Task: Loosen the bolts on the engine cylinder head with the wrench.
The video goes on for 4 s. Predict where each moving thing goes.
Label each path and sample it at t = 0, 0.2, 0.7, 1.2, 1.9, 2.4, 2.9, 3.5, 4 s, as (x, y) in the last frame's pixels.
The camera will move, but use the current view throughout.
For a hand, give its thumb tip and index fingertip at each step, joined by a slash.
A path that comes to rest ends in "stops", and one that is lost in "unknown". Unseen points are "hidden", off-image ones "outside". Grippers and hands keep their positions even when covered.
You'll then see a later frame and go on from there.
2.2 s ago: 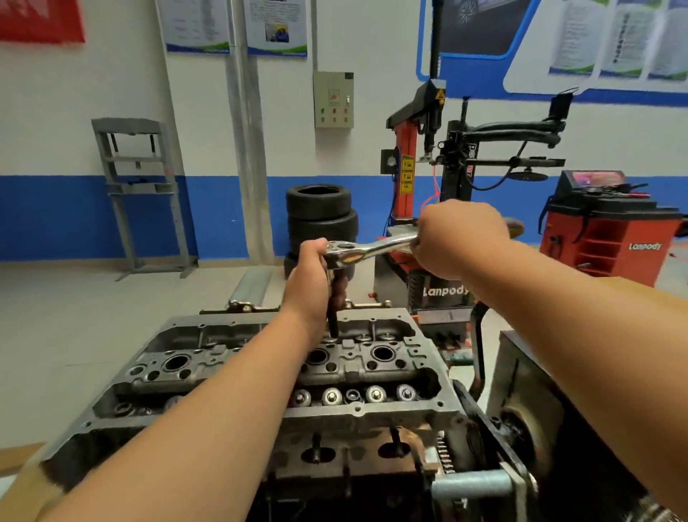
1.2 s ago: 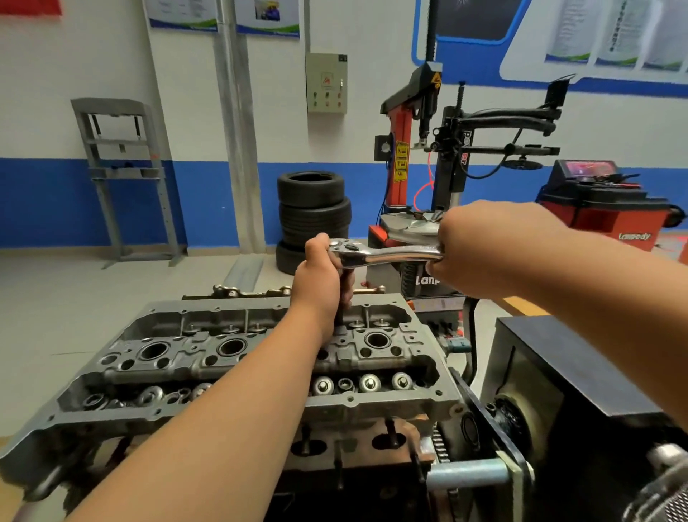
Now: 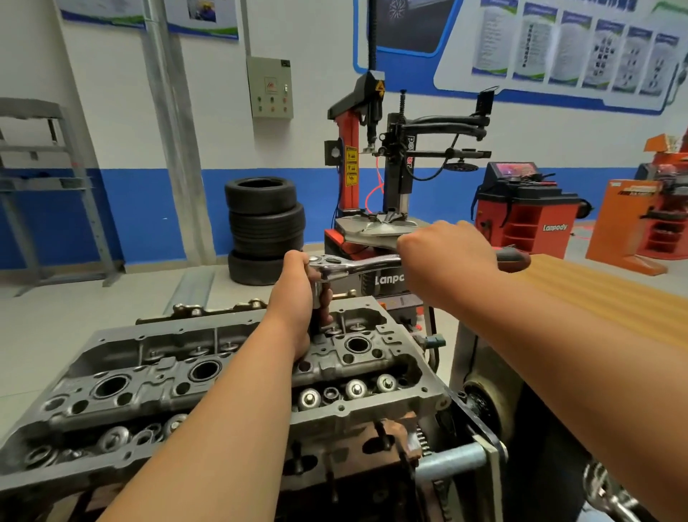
chrome ratchet wrench with red-black grip and socket bit: (403, 262) (408, 275) (402, 263) (385, 253) (406, 290) (360, 250) (397, 246) (439, 305) (446, 304)
left hand: (309, 255)/(319, 276) (313, 253)/(333, 272) (308, 255)/(333, 282) (308, 254)/(328, 284) (305, 252)/(332, 277) (324, 251)/(345, 274) (321, 241)/(346, 280) (316, 282)/(346, 318) (339, 291)/(358, 323)
right hand: (424, 257)/(413, 263) (426, 276)/(416, 281) (406, 260)/(415, 261) (385, 251)/(401, 253) (418, 301)/(420, 290) (374, 242)/(372, 246) (407, 237)/(418, 252) (445, 313)/(472, 312) (466, 293)/(467, 293)

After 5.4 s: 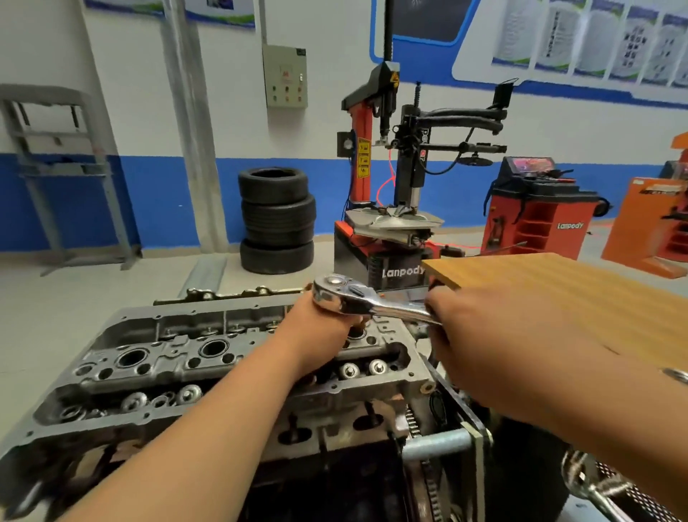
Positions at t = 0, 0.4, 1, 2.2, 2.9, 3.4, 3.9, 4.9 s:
chrome ratchet wrench with red-black grip and socket bit: (414, 311) (362, 268) (353, 271) (432, 311) (396, 274) (366, 265) (368, 264) (456, 332)
left hand: (360, 307)/(371, 313) (362, 299)/(357, 321) (356, 307)/(358, 320) (353, 317)/(360, 330) (356, 312)/(359, 327) (348, 310)/(350, 317) (349, 312)/(352, 310) (347, 324)/(367, 327)
right hand: (435, 335)/(445, 332) (367, 252)/(370, 259) (355, 258)/(354, 260) (373, 310)/(380, 309) (352, 276)/(354, 271) (340, 281)/(341, 273) (344, 287)/(342, 283) (365, 301)/(378, 304)

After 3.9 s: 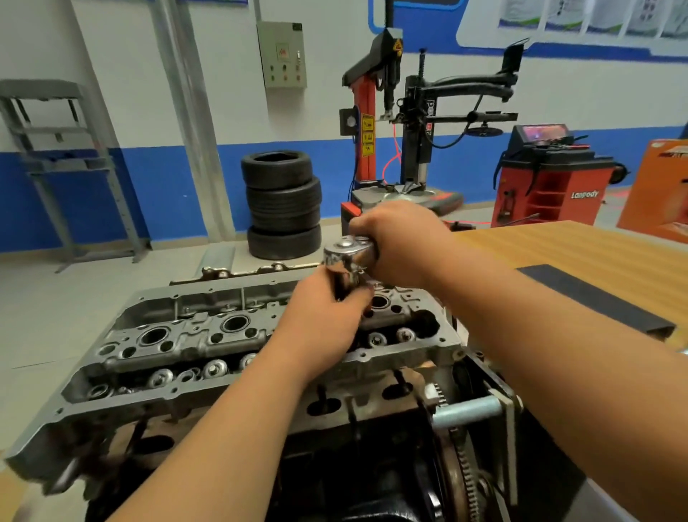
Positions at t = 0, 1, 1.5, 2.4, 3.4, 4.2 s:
chrome ratchet wrench with red-black grip and socket bit: (391, 228) (490, 292) (473, 244) (481, 304) (453, 239) (464, 244)
left hand: (373, 279)/(377, 278) (371, 292)/(394, 293) (367, 284)/(369, 301) (349, 284)/(352, 276) (377, 287)/(384, 289) (366, 283)/(376, 296)
right hand: (366, 254)/(363, 251) (390, 268)/(406, 267) (381, 244)/(393, 250) (300, 267)/(382, 266) (324, 266)/(372, 245) (335, 264)/(398, 258)

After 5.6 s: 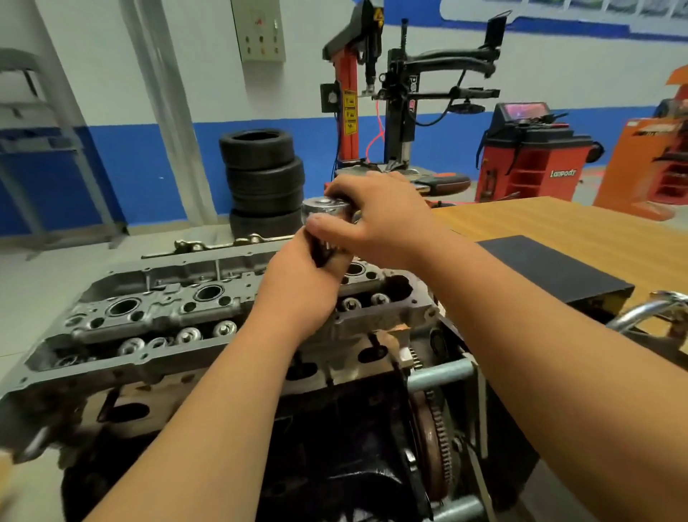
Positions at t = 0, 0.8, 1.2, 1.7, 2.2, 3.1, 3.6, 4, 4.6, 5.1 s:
chrome ratchet wrench with red-black grip and socket bit: (387, 196) (379, 193) (395, 199) (376, 188) (452, 232) (450, 229) (468, 247) (418, 231) (402, 203) (442, 224)
left hand: (347, 244)/(347, 234) (346, 243)/(345, 249) (348, 247)/(351, 246) (340, 245)/(346, 248) (337, 260)/(353, 248) (338, 257)/(351, 255) (340, 256)/(350, 255) (353, 242)/(347, 242) (353, 244)/(351, 248) (347, 248)/(347, 252)
right hand: (302, 210)/(323, 198) (294, 202)/(318, 207) (300, 209)/(335, 207) (288, 197)/(315, 208) (303, 241)/(341, 213) (288, 253)/(351, 226) (344, 238)/(383, 231) (381, 245)/(391, 244) (383, 213)/(385, 205) (362, 231)/(375, 235)

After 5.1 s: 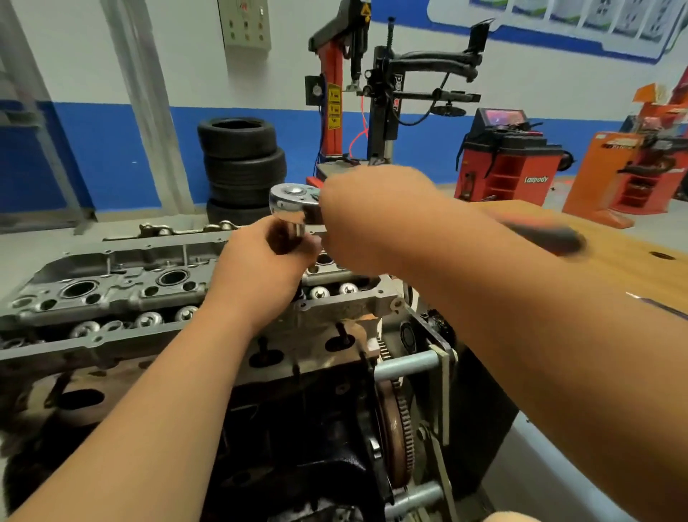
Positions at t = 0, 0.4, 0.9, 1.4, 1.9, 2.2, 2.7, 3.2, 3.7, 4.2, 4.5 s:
chrome ratchet wrench with red-black grip and socket bit: (409, 217) (418, 225) (421, 232) (382, 193) (358, 187) (387, 194) (358, 187) (362, 188) (353, 186) (371, 187) (404, 212)
left hand: (316, 238)/(315, 242) (317, 240)/(321, 237) (312, 239)/(316, 240) (321, 234)/(321, 227) (323, 235)/(307, 232) (320, 236)/(299, 237) (314, 233)/(308, 241) (328, 238)/(307, 236) (310, 231)/(309, 243) (337, 266)/(333, 233) (340, 241)/(360, 219)
right hand: (332, 222)/(343, 225) (337, 229)/(343, 220) (341, 219)/(350, 225) (327, 201)/(334, 207) (321, 198)/(321, 195) (318, 201)/(330, 204) (319, 201)/(317, 198) (317, 204)/(318, 202) (315, 205)/(314, 196) (321, 214)/(327, 211) (330, 216)/(347, 215)

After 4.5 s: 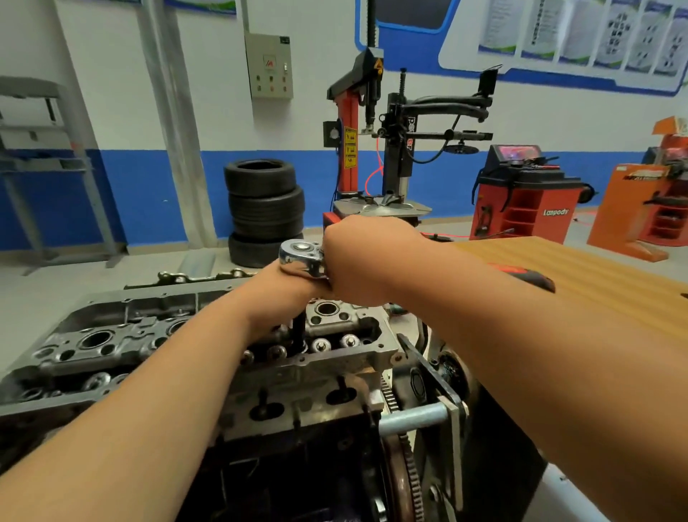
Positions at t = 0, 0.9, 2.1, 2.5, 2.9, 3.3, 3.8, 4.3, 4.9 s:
chrome ratchet wrench with red-black grip and socket bit: (403, 268) (352, 239) (428, 295) (411, 273) (388, 250) (370, 247) (390, 255) (419, 297) (350, 239)
left hand: (341, 295)/(359, 275) (313, 280)/(320, 283) (302, 296)/(315, 321) (316, 286)/(334, 302) (313, 288)/(321, 300) (328, 279)/(330, 293) (319, 279)/(324, 296) (311, 289)/(321, 307) (327, 277)/(325, 296)
right hand: (332, 271)/(347, 272) (322, 258)/(313, 252) (336, 277)/(334, 273) (333, 270)/(334, 266) (323, 267)/(325, 262) (334, 260)/(327, 253) (351, 274)/(349, 267) (366, 284)/(359, 286) (339, 260)/(328, 237)

